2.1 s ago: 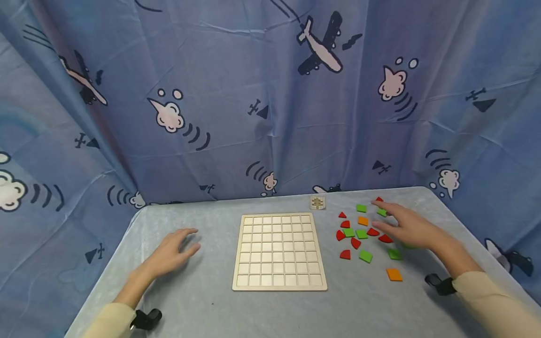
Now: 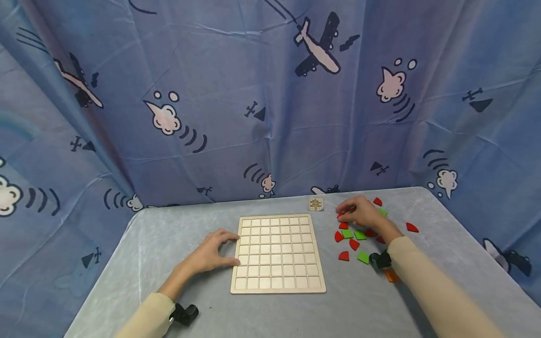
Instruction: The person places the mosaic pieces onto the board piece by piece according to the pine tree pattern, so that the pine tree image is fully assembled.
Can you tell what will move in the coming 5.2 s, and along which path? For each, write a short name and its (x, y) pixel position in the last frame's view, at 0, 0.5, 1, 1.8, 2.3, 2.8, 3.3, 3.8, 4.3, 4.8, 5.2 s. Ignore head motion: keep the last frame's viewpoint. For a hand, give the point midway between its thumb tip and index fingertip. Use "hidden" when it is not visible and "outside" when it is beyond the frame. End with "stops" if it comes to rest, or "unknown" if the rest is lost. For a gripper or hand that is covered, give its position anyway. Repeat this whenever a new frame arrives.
small red triangle tile: (340, 216) (342, 213) (343, 212) (326, 219) (308, 217) (293, 218) (282, 221) (275, 222) stops
right hand: (345, 215) (345, 216) (349, 214) (334, 219) (316, 218) (301, 216) (289, 215) (284, 217) stops

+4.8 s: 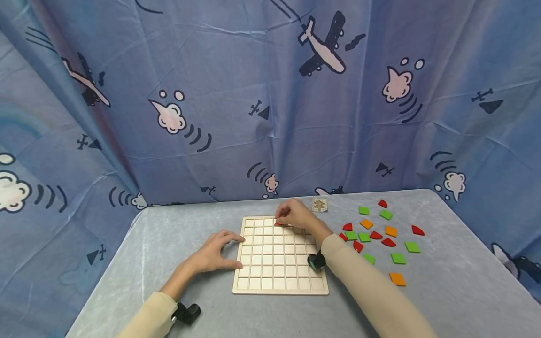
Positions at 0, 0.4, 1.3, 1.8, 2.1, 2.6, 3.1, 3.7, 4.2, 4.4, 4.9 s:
red quarter-circle tile: (348, 227) (348, 227) (348, 227) (348, 227) (348, 227) (348, 227) (348, 227) (348, 226) (347, 222) (345, 218) (338, 215)
right hand: (285, 220) (286, 222) (311, 214) (336, 214) (347, 218) (353, 224) (353, 227) (353, 227) (353, 225) (352, 221) (346, 216)

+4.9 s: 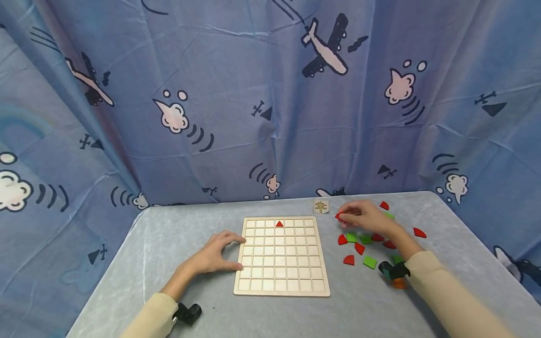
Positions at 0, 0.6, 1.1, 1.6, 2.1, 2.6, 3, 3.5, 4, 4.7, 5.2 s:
red quarter-circle tile: (340, 216) (325, 217) (309, 219) (293, 222) (278, 227) (269, 230) stops
right hand: (347, 217) (332, 217) (319, 217) (303, 220) (287, 223) (279, 225) (278, 228) (279, 228) (279, 229) (280, 229) (287, 224)

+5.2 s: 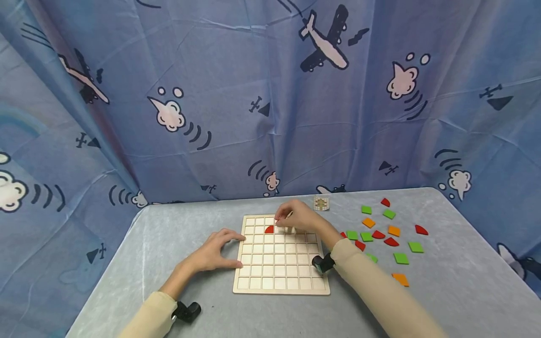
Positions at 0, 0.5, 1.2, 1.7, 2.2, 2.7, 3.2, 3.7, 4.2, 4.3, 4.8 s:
red quarter-circle tile: (343, 235) (343, 235) (343, 235) (343, 235) (341, 239) (341, 238) (342, 238) (341, 234) (332, 230) (331, 230) (321, 227)
right hand: (286, 223) (312, 219) (346, 226) (350, 230) (348, 237) (348, 238) (348, 238) (348, 234) (342, 231) (340, 229) (327, 225)

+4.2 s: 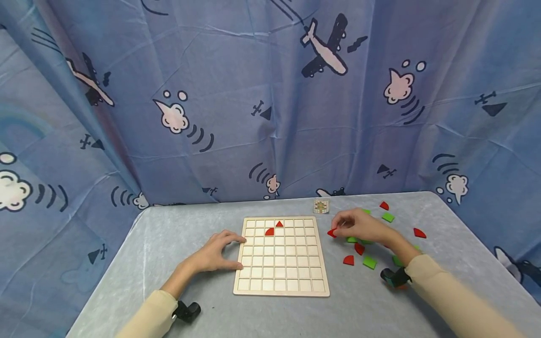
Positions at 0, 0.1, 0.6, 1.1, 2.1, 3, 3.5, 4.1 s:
red quarter-circle tile: (332, 232) (331, 232) (321, 229) (309, 229) (292, 231) stops
right hand: (342, 232) (339, 231) (326, 227) (315, 226) (298, 228) (297, 229) (297, 229) (304, 227)

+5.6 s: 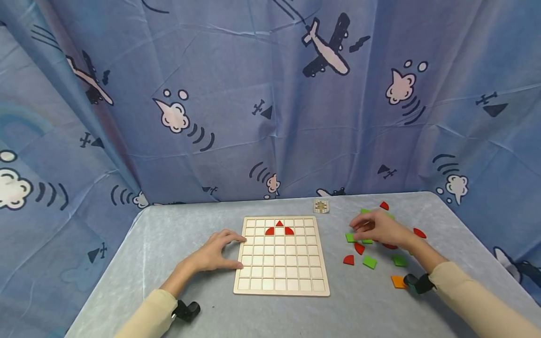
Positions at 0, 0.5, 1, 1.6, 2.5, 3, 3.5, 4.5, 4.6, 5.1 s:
green square tile: (352, 238) (352, 238) (350, 237) (349, 235) (345, 227) (336, 226) (316, 228) (289, 229) (288, 229) (283, 230)
right hand: (360, 232) (355, 237) (355, 238) (352, 237) (350, 227) (342, 224) (326, 226) (298, 226) (297, 226) (292, 227)

